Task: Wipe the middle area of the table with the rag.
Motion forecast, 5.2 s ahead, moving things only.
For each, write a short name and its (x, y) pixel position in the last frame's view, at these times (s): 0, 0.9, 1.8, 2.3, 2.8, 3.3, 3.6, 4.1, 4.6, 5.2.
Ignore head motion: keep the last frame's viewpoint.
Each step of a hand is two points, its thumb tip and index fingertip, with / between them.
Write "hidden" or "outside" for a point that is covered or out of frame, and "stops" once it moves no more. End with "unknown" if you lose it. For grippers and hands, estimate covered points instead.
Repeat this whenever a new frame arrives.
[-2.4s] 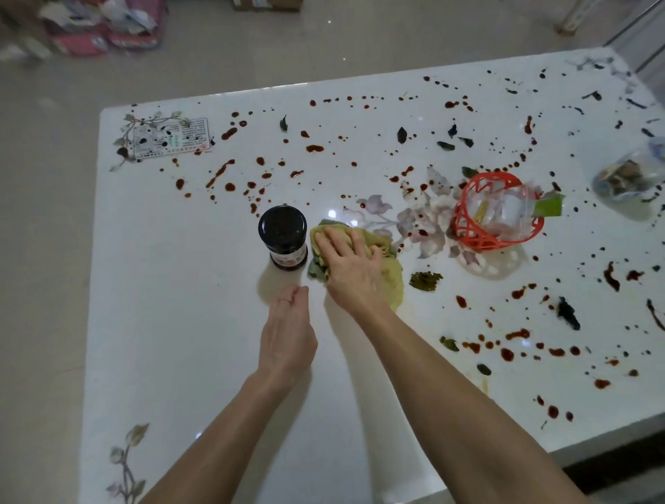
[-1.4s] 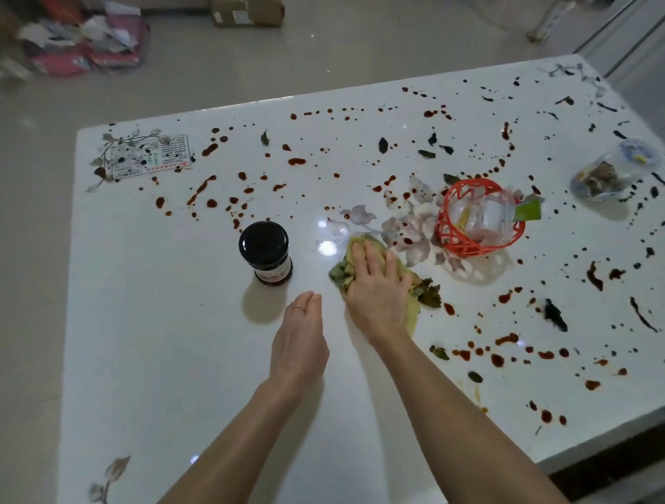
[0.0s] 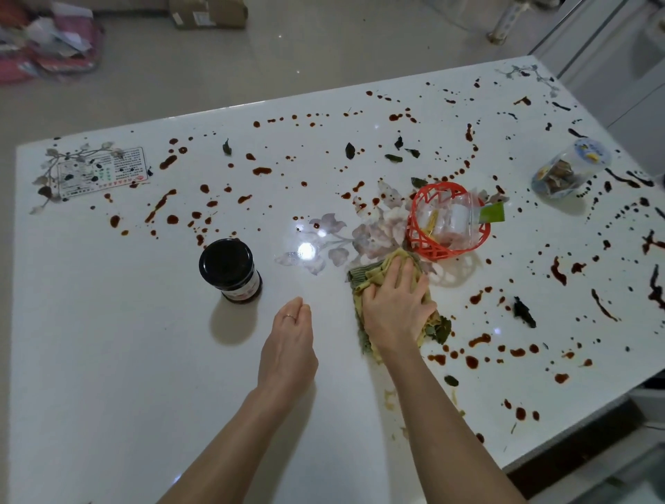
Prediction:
yellow and green rag: (393, 299) (373, 328) (400, 374) (410, 406) (411, 421) (411, 438) (403, 448) (407, 458) (398, 466) (407, 421)
left hand: (297, 330)/(301, 293) (294, 339)/(305, 303) (306, 389)/(313, 350) (313, 414)/(322, 379) (321, 423)/(325, 392) (327, 424)/(328, 396) (320, 431)/(330, 405) (317, 432)/(329, 400) (309, 426)/(330, 379) (301, 433)/(326, 381)
right hand: (376, 283)/(404, 257) (350, 330)/(368, 294) (373, 375)/(382, 336) (382, 400)/(396, 358) (381, 423)/(391, 377) (376, 440)/(390, 392) (367, 463)/(371, 410) (370, 476)/(369, 423) (363, 485)/(360, 433) (373, 429)/(369, 386)

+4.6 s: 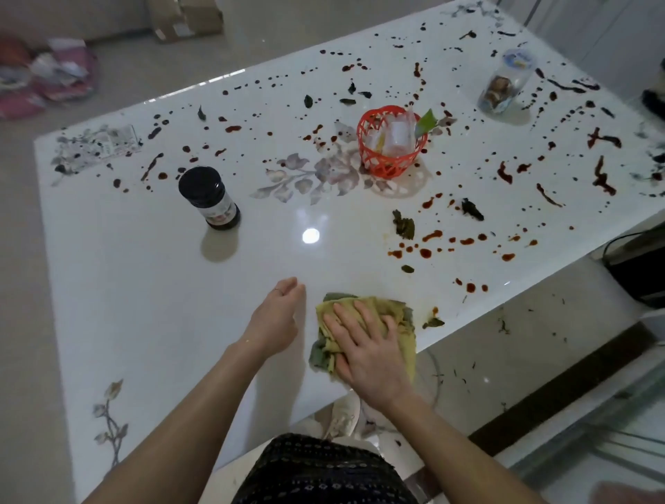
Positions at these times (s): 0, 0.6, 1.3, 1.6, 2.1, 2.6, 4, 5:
yellow and green rag: (364, 335) (370, 303) (374, 316) (380, 317) (410, 307) (429, 298) (440, 269) (409, 242)
left hand: (285, 308)/(300, 275) (279, 314)/(297, 276) (277, 311)/(299, 278) (274, 309)/(300, 279) (273, 308)/(301, 284) (294, 310)/(302, 293) (362, 303)/(343, 269) (356, 304)/(341, 268)
right hand: (336, 352)/(330, 314) (343, 313)/(337, 282) (344, 316)/(354, 281) (344, 322)/(356, 287) (375, 304)/(391, 270) (394, 304)/(402, 269) (418, 284)/(399, 270) (389, 254)/(379, 227)

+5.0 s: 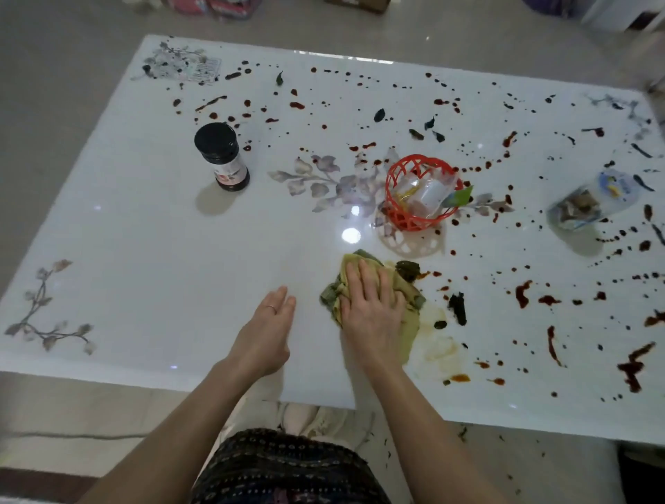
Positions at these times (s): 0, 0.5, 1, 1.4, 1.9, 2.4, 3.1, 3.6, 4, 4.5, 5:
yellow and green rag: (374, 299) (376, 288) (378, 269) (409, 281) (402, 286) (407, 300) (400, 336) (408, 367) (439, 370) (456, 371) (459, 353)
left hand: (280, 324)/(290, 284) (278, 323)/(287, 282) (277, 317)/(288, 279) (302, 293)/(309, 265) (321, 292)/(327, 259) (320, 293)/(329, 257) (318, 297)/(327, 258) (316, 301)/(328, 262) (317, 304)/(328, 264) (315, 306)/(326, 264) (347, 301)/(349, 271)
right hand: (347, 298)/(356, 268) (349, 280)/(364, 256) (355, 254)/(378, 230) (388, 263)/(401, 248) (382, 273)/(395, 253) (386, 293)/(405, 264) (372, 328)/(392, 295) (374, 371)/(386, 332) (405, 368)/(418, 335) (425, 369)/(423, 337) (432, 344)/(432, 317)

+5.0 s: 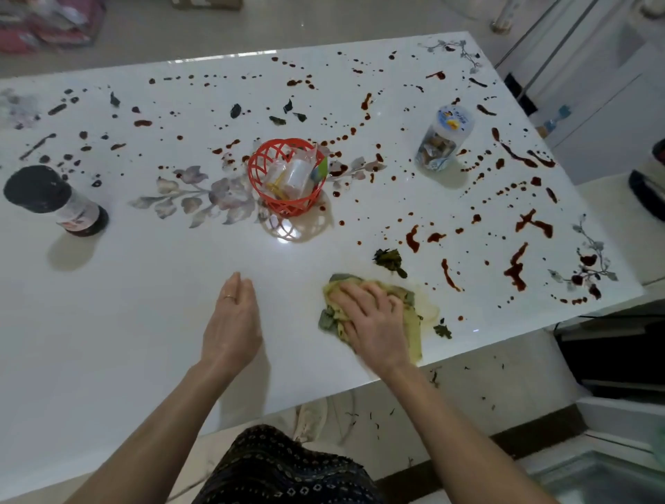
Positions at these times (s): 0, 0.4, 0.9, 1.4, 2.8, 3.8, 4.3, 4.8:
yellow and green rag: (371, 314) (341, 308) (332, 298) (340, 249) (352, 274) (420, 302) (451, 310) (454, 309)
left hand: (246, 306)/(240, 275) (249, 299)/(247, 266) (258, 291)/(258, 256) (268, 276)/(270, 245) (272, 274)/(294, 247) (315, 298)/(323, 264) unknown
right hand: (345, 315)/(339, 290) (314, 310)/(307, 283) (303, 302)/(298, 275) (317, 246)/(320, 232) (328, 272)/(338, 244) (392, 306)/(394, 274) (422, 314)/(421, 284) (424, 314)/(422, 283)

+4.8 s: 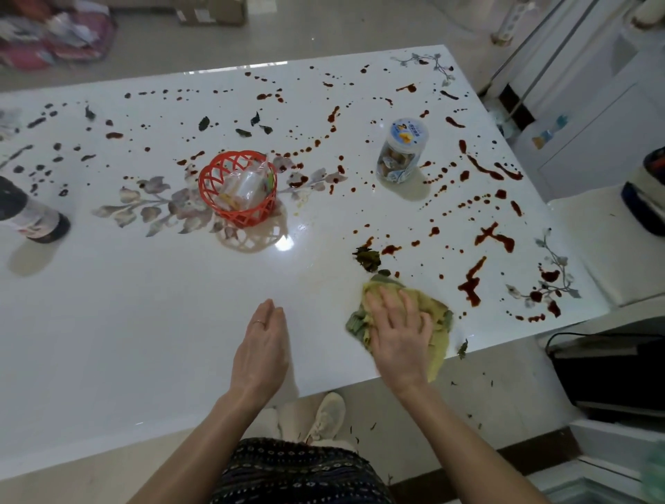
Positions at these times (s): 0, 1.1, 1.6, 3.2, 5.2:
yellow and green rag: (401, 323) (329, 269) (316, 244) (351, 205) (384, 262)
left hand: (277, 340)/(277, 303) (266, 303)/(265, 269) (257, 267)/(258, 238) (264, 259)/(270, 227) (278, 261)/(276, 241)
right hand: (370, 327)/(371, 296) (305, 272)/(301, 244) (293, 247)/(288, 222) (331, 188)/(352, 167) (363, 252)/(377, 231)

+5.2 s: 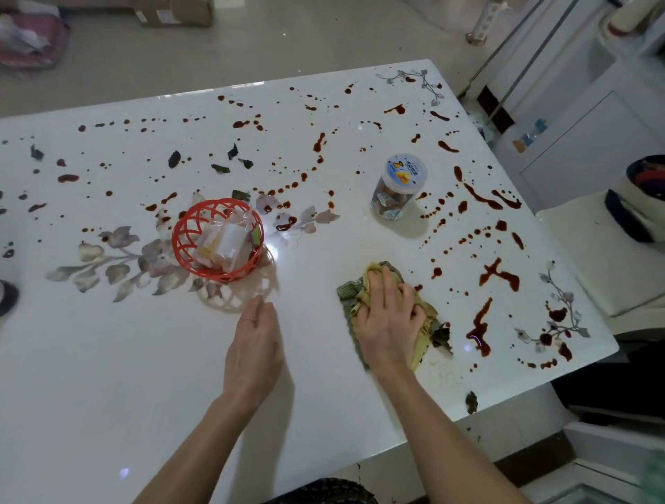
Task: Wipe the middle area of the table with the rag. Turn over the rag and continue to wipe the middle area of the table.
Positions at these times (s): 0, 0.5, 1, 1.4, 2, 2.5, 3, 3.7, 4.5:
yellow and green rag: (387, 314) (398, 357) (408, 382) (379, 352) (357, 352) (360, 325) (404, 305) (353, 358) (395, 389)
right hand: (364, 305)/(376, 277) (377, 354)/(387, 318) (380, 386)/(385, 346) (380, 330)/(375, 304) (368, 315)/(337, 314) (400, 322)/(372, 314) (428, 259)/(392, 263) (311, 375)/(315, 330) (355, 404)/(366, 360)

